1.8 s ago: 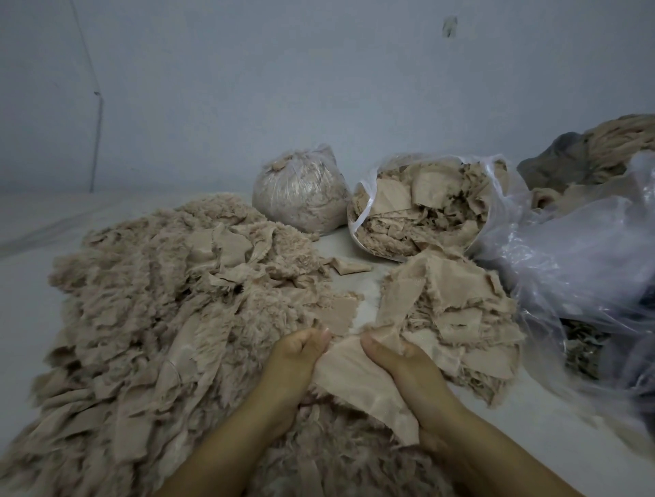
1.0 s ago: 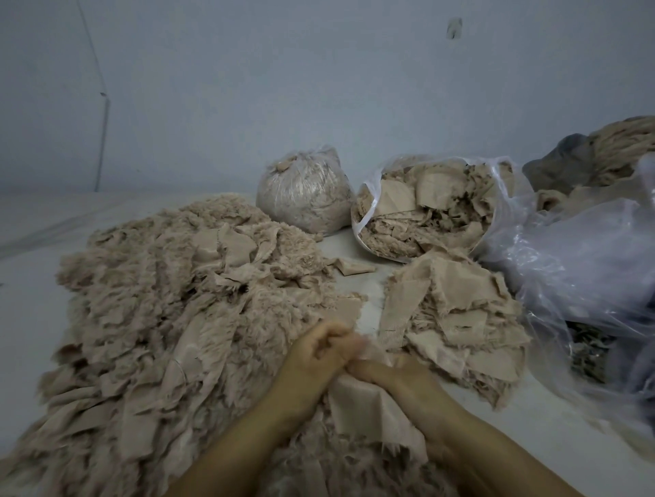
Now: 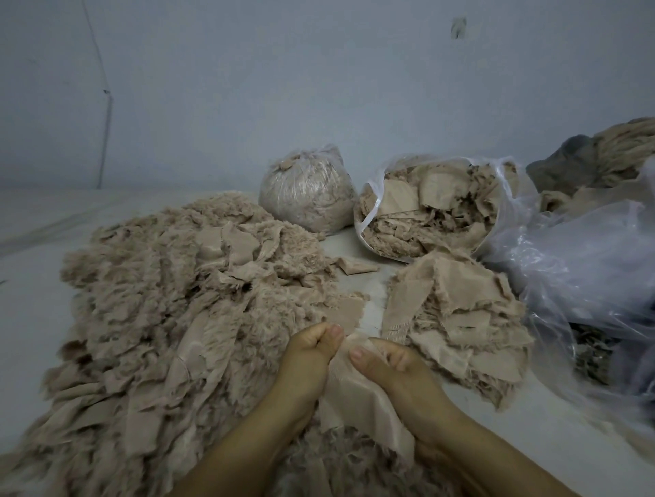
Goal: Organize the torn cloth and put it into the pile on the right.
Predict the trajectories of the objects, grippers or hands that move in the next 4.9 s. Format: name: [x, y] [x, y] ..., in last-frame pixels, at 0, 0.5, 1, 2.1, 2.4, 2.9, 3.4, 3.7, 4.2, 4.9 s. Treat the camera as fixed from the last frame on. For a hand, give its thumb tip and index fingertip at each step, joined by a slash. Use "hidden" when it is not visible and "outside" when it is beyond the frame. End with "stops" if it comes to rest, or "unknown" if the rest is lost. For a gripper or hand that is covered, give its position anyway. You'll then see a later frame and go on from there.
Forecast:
smooth beige cloth piece: [360, 396] [449, 281] [460, 287] stops
smooth beige cloth piece: hidden hidden hidden hidden hidden hidden [337, 390] [332, 392] [343, 359] [361, 373]
left hand: [336, 324]/[354, 343] [329, 332]/[340, 329] [339, 326]/[343, 294] [322, 318]/[335, 299] [273, 291]/[281, 282] [340, 358]/[347, 317] [342, 343]/[344, 324] [352, 359]/[347, 320] [343, 332]/[354, 346] [296, 301]/[306, 300]
right hand: [350, 346]/[336, 358] [462, 263]/[475, 255] [352, 325]/[343, 335] [334, 351]/[338, 349] [376, 328]/[375, 338] [400, 326]/[399, 310] [381, 358]/[366, 356] [347, 383]/[350, 370] [363, 343]/[371, 353] [385, 319]/[389, 339]

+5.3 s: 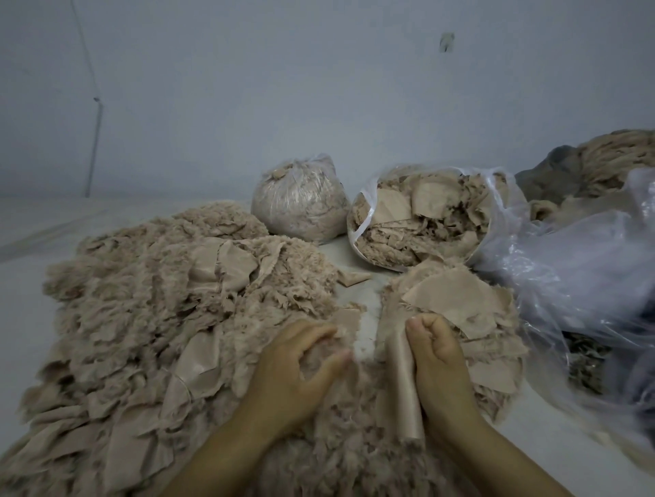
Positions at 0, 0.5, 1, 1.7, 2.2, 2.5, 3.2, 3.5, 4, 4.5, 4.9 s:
smooth beige cloth piece: [403, 384] [330, 373] [361, 396] [424, 298] [448, 302] [448, 302] [448, 302] [448, 302] [448, 302] [448, 302] hidden
small beige cloth scrap: hidden hidden hidden hidden hidden hidden hidden [366, 378] [325, 369] [353, 379] [446, 278]
left hand: [351, 349]/[346, 329] [317, 316]/[329, 332] [374, 370]/[359, 369] [325, 324]/[335, 350] [356, 369]/[348, 352] [328, 327]/[344, 352] [321, 324]/[330, 337] [331, 316]/[323, 303] [298, 343]/[311, 342] [337, 343]/[344, 366] [309, 322]/[317, 346]
right hand: [411, 316]/[405, 334] [346, 366]/[360, 398] [373, 335]/[385, 361] [452, 261]/[442, 274] [354, 339]/[354, 352] [358, 346]/[355, 358] [351, 355]/[372, 371] [368, 356]/[356, 350] [358, 346]/[352, 349] [383, 333]/[374, 350] [468, 245]/[479, 252]

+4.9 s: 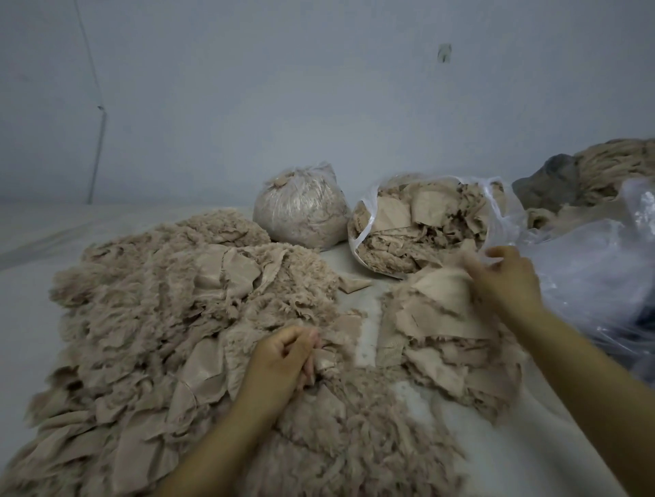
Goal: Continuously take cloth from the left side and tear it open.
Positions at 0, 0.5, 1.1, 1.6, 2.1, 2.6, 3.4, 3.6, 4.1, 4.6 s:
triangular beige cloth piece: hidden hidden hidden hidden [340, 381] [311, 382] [323, 422] [322, 429] [346, 397] [436, 304]
left hand: [312, 328]/[320, 351] [289, 321]/[291, 314] [319, 355]/[309, 373] [359, 386]/[348, 346] [345, 344]/[354, 377] [307, 332]/[306, 352] [341, 359]/[344, 373] [338, 376]/[351, 383] [333, 344]/[338, 368] [344, 437]/[349, 389]
right hand: [466, 253]/[477, 259] [368, 321]/[364, 320] [351, 348]/[359, 362] [380, 328]/[379, 315] [367, 371]/[365, 355] [326, 389]/[328, 369] [344, 363]/[329, 360] [353, 355]/[328, 362] [375, 342]/[367, 363] [459, 283]/[470, 274]

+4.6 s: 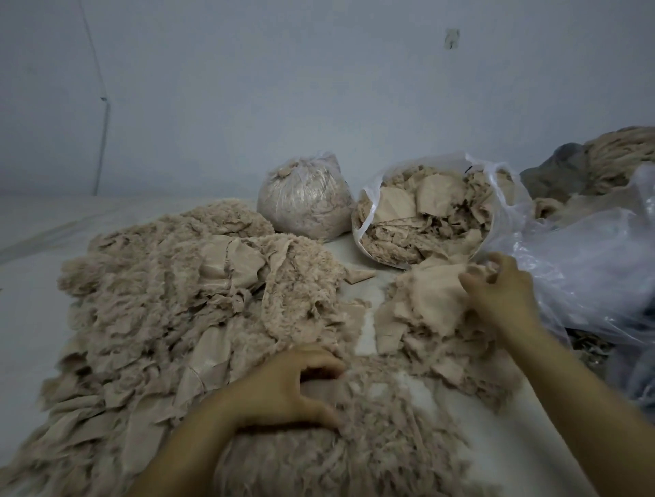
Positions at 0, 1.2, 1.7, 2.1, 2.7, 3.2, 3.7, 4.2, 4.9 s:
frayed beige cloth piece: hidden hidden [346, 386] [370, 363] [392, 378] [366, 375] [439, 282] [449, 291] [449, 291]
left hand: [348, 422]/[353, 376] [320, 405]/[343, 394] [350, 356]/[347, 372] [317, 317]/[299, 354] [355, 353]/[357, 329] [349, 345]/[347, 369] [321, 320]/[330, 341] [337, 342]/[339, 362] [341, 353]/[337, 356]
right hand: [464, 272]/[475, 263] [432, 339]/[417, 328] [335, 366]/[346, 365] [387, 319]/[390, 339] [381, 343]/[399, 371] [372, 345]/[377, 345] [449, 270]/[445, 257] [342, 346]/[346, 357] [342, 355]/[338, 365]

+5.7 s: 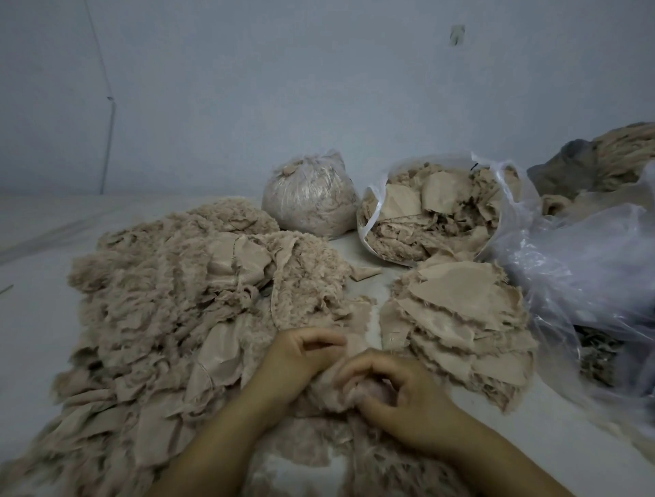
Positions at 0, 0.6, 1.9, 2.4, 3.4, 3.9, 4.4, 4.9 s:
beige cloth scrap: [343, 377] [350, 376] [391, 342] [444, 281] [461, 279] stops
left hand: [342, 351]/[352, 339] [319, 311]/[336, 319] [354, 375]/[349, 339] [356, 367]/[362, 372] [287, 312]/[292, 301] [306, 331]/[311, 319] [326, 334]/[327, 348] [323, 325]/[316, 349]
right hand: [353, 388]/[336, 377] [369, 334]/[360, 340] [415, 311]/[417, 318] [464, 245]/[462, 253] [360, 372]/[351, 375] [290, 414]/[311, 384] [352, 338]/[356, 349] [327, 351]/[333, 364]

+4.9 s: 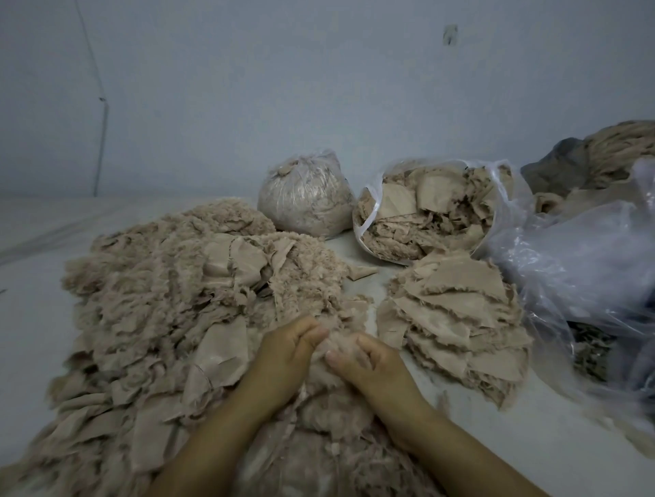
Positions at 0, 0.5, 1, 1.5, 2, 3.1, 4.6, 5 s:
flat beige cloth piece: hidden hidden hidden [321, 360] [347, 390] [358, 349] [456, 269] [456, 269]
furry beige cloth strip: [290, 277] [290, 277] [290, 277] [290, 277] [290, 277] [290, 277] [341, 320] [354, 361]
left hand: [320, 324]/[313, 348] [306, 313]/[301, 338] [300, 336]/[307, 348] [326, 324]/[341, 344] [338, 341]/[349, 336] [336, 335]/[332, 326] [311, 328]/[317, 301] [312, 319]/[323, 318]
right hand: [324, 349]/[330, 362] [362, 326]/[358, 342] [367, 329]/[357, 343] [408, 302]/[396, 307] [399, 309]/[387, 313] [389, 318]/[377, 332] [371, 326]/[366, 345] [373, 321]/[339, 351]

